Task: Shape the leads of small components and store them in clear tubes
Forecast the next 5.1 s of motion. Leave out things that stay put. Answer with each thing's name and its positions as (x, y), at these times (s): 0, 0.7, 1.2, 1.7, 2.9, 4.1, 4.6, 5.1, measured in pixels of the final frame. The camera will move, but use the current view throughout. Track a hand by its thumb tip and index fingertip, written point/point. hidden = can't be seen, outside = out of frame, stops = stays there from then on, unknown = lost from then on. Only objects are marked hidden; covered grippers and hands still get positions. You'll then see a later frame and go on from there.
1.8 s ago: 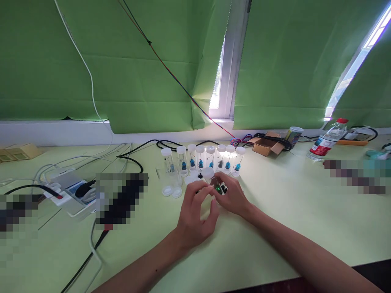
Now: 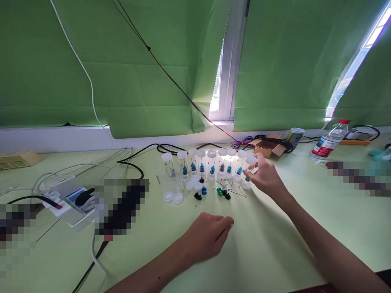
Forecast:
right hand: (246, 170)/(249, 160) (237, 169)/(251, 167) (241, 192)/(247, 195) (238, 192)/(239, 195) (222, 188)/(219, 182) (219, 187)/(214, 182) (196, 201)/(194, 194) (205, 201)/(198, 200)

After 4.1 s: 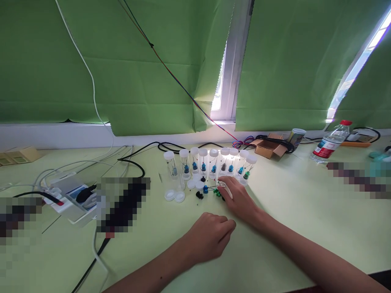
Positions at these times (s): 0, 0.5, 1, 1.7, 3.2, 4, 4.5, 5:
small black component with wire leads: (199, 195) (199, 195) (199, 195) (205, 195) stops
left hand: (226, 231)/(226, 238) (226, 230)/(227, 238) (215, 218)/(214, 222) (193, 203)/(198, 199) (191, 201)/(197, 197) (190, 199)/(194, 197) (191, 198)/(196, 197) (192, 198)/(198, 195)
right hand: (221, 186)/(216, 181) (198, 199)/(196, 193) (206, 199)/(199, 198) (208, 197)/(202, 194) stops

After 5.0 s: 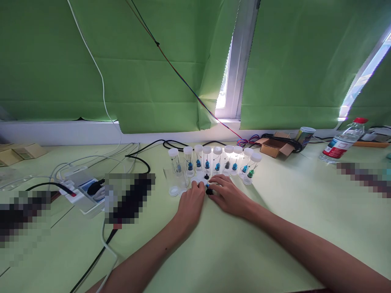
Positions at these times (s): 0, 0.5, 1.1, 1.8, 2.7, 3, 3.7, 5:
left hand: (195, 194)/(201, 191) (203, 194)/(206, 195) (208, 197)/(209, 197) (212, 199)/(211, 204) (207, 195)/(205, 201) (209, 195)/(206, 197) (209, 198)/(207, 195) (212, 203)/(206, 195)
right hand: (212, 195)/(207, 192) (215, 189)/(208, 188) (215, 188)/(209, 190) (216, 189)/(213, 193) (215, 190)/(214, 196) (215, 190)/(213, 195) (215, 193)/(212, 197) (215, 188)/(215, 190)

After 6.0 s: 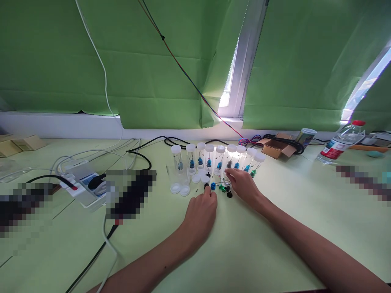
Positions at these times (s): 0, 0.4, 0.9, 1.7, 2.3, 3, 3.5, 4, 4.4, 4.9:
left hand: (206, 203)/(211, 208) (214, 202)/(216, 211) (217, 201)/(224, 186) (217, 199)/(221, 185) (218, 199)/(221, 188) (219, 198)/(221, 190) (219, 199)/(221, 191) (216, 197)/(215, 181) (216, 197)/(217, 185) (216, 197)/(216, 185)
right hand: (229, 174)/(224, 174) (225, 174)/(230, 183) (224, 177)/(230, 186) (228, 185)/(228, 189) (230, 186)/(227, 187) (222, 191)/(226, 194) (224, 190)/(226, 192) (225, 188)/(227, 190) (225, 188)/(225, 188) (230, 176)/(228, 177)

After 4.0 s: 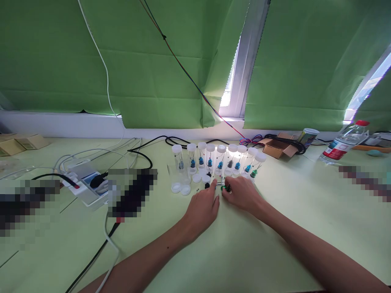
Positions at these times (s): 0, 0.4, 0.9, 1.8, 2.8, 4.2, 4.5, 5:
right hand: (226, 188)/(228, 190) (226, 188)/(226, 188) (231, 176)/(229, 177) (230, 179)/(230, 181) (227, 178)/(226, 179) (228, 174)/(230, 178) stops

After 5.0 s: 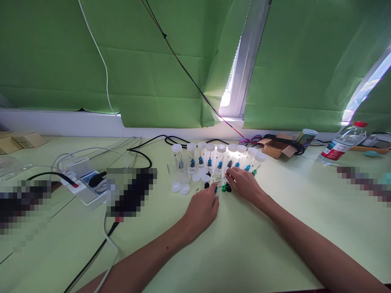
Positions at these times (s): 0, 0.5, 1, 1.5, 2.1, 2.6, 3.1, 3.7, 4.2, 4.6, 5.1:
left hand: (216, 197)/(217, 184) (217, 195)/(217, 185) (216, 194)/(218, 187) (216, 194)/(218, 191) (216, 194)/(218, 191) (217, 194)/(218, 196) (217, 195)/(219, 195) (218, 196)/(220, 196) (218, 196)/(219, 199) stops
right hand: (228, 174)/(228, 178) (229, 171)/(228, 174) (230, 170)/(227, 173) (227, 175)/(222, 174) (223, 181)/(217, 180) (222, 182)/(217, 182) (221, 182)/(217, 183) (223, 179)/(219, 181) (221, 182)/(216, 183) stops

